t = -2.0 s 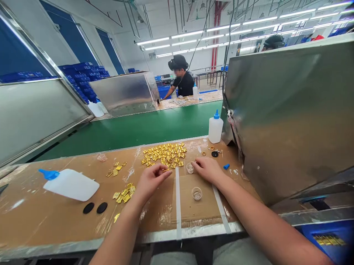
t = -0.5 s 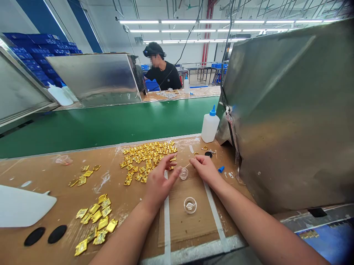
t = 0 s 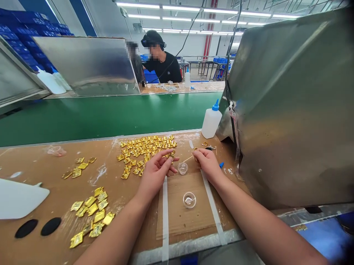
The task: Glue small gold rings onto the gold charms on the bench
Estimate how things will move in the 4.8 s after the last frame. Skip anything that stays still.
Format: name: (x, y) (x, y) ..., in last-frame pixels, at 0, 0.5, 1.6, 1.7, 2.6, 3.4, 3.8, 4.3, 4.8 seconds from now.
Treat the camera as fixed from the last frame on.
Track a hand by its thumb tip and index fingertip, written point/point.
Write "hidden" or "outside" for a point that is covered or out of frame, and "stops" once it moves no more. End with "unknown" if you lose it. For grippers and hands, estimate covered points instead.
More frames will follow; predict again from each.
gold square charm: (172, 155) (178, 167) (179, 168) (179, 168) (176, 164) (177, 165) (177, 165) (176, 165) (175, 161)
thin wooden toothpick: (188, 159) (186, 162) (184, 164) (185, 164) (182, 163) (184, 163) (183, 162) (184, 163) (193, 148)
left hand: (174, 157)/(173, 151) (177, 172)/(182, 163) (177, 174)/(183, 165) (177, 174)/(183, 165) (176, 168)/(179, 159) (177, 170)/(181, 161) (178, 169)/(181, 162) (178, 168)/(181, 161) (175, 161)/(178, 156)
right hand: (191, 152)/(199, 161) (190, 155)/(196, 165) (186, 158)/(195, 167) (186, 158)/(195, 168) (186, 162)/(196, 168) (186, 157)/(194, 167) (186, 157)/(193, 168) (187, 157)/(195, 167) (198, 146)/(192, 149)

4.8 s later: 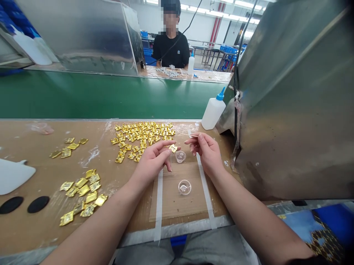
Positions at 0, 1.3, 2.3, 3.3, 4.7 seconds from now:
gold square charm: (173, 148) (175, 147) (181, 150) (174, 144) (180, 151)
thin wooden toothpick: (193, 137) (197, 139) (196, 146) (189, 142) hidden
left hand: (173, 149)/(176, 144) (176, 149)/(177, 143) (182, 157)/(180, 150) (175, 150)/(172, 144) (180, 156)/(180, 148)
right hand: (199, 134)/(192, 137) (208, 137)/(199, 140) (208, 143)/(197, 145) (202, 138)/(195, 148) (183, 149)/(186, 161)

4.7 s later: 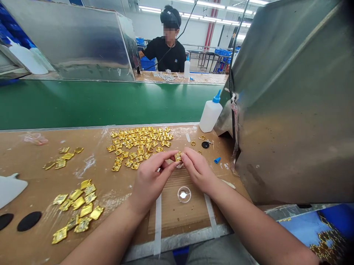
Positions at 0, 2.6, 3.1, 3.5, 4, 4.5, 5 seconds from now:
gold square charm: (178, 157) hidden hidden hidden (171, 151) (174, 153) (174, 152)
small gold ring: hidden hidden hidden outside (180, 159) (187, 161) (182, 160)

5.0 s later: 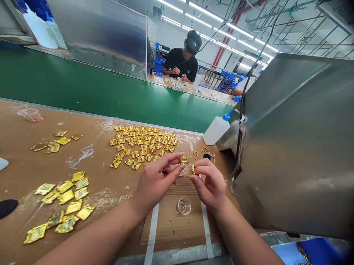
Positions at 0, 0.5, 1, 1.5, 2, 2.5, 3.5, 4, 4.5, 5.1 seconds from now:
gold square charm: (184, 160) (184, 160) (184, 165) (185, 166) (184, 165) (188, 168) (187, 168) (187, 168) (183, 171) (186, 173)
small gold ring: (193, 169) (189, 163) (186, 167) (186, 167) (186, 166) (188, 168) (188, 168) (188, 167) (184, 170) (186, 172)
left hand: (183, 168)/(184, 155) (181, 168)/(185, 157) (182, 170)/(187, 161) (182, 170)/(188, 160) (182, 171)/(187, 160) (182, 173)/(189, 164) (189, 171)/(189, 162) (179, 171)/(186, 162) (176, 172)/(181, 168) (178, 172)/(187, 172)
right hand: (191, 177)/(192, 177) (190, 169)/(189, 169) (187, 170)/(186, 172) (187, 170)/(185, 171) (186, 170)/(188, 171) (187, 176)/(188, 176) (185, 177)/(189, 165) (185, 174)/(187, 165) (181, 179)/(184, 170) (184, 181)/(185, 172)

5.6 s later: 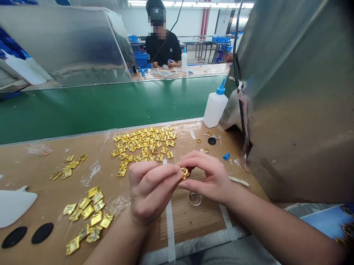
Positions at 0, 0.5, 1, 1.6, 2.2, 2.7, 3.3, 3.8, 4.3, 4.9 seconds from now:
gold square charm: (184, 173) (185, 179) (184, 176) (186, 175) (184, 174) (184, 173) (174, 174) (158, 168) (141, 185) hidden
small gold ring: (185, 172) (185, 177) (184, 174) (185, 169) (183, 171) (184, 171) (170, 167) (156, 163) hidden hidden
left hand: (175, 172)/(182, 174) (179, 183)/(184, 185) (178, 178)/(184, 179) (181, 173)/(183, 172) (180, 174)/(181, 174) (177, 171)/(180, 174) (176, 174)/(171, 173) (161, 168)/(158, 172) (139, 193)/(141, 189) (128, 179)/(132, 175)
right hand: (178, 187)/(176, 170) (177, 195)/(172, 176) (177, 190)/(173, 172) (178, 186)/(176, 180) (177, 185)/(173, 179) (177, 184)/(174, 179) (180, 195)/(175, 185) (203, 163)/(197, 169) (192, 148)/(190, 142) (191, 149)/(189, 145)

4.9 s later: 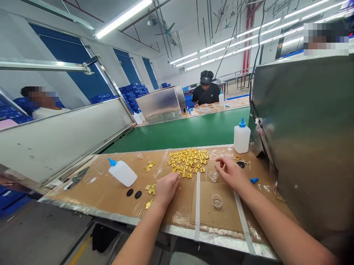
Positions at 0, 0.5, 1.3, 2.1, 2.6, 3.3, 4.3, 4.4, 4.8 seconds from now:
gold square charm: hidden hidden hidden (215, 163) (214, 163) (203, 162) (211, 169) stops
left hand: (175, 177)/(177, 177) (160, 181)/(157, 182) (206, 159)/(203, 159) (211, 177)/(214, 163) (213, 179)/(214, 163) (205, 162)/(202, 159) (213, 172)/(212, 167) stops
right hand: (216, 165)/(215, 163) (217, 164)/(218, 165) (215, 170)/(221, 175) (218, 170)/(224, 176) (218, 168)/(225, 174) stops

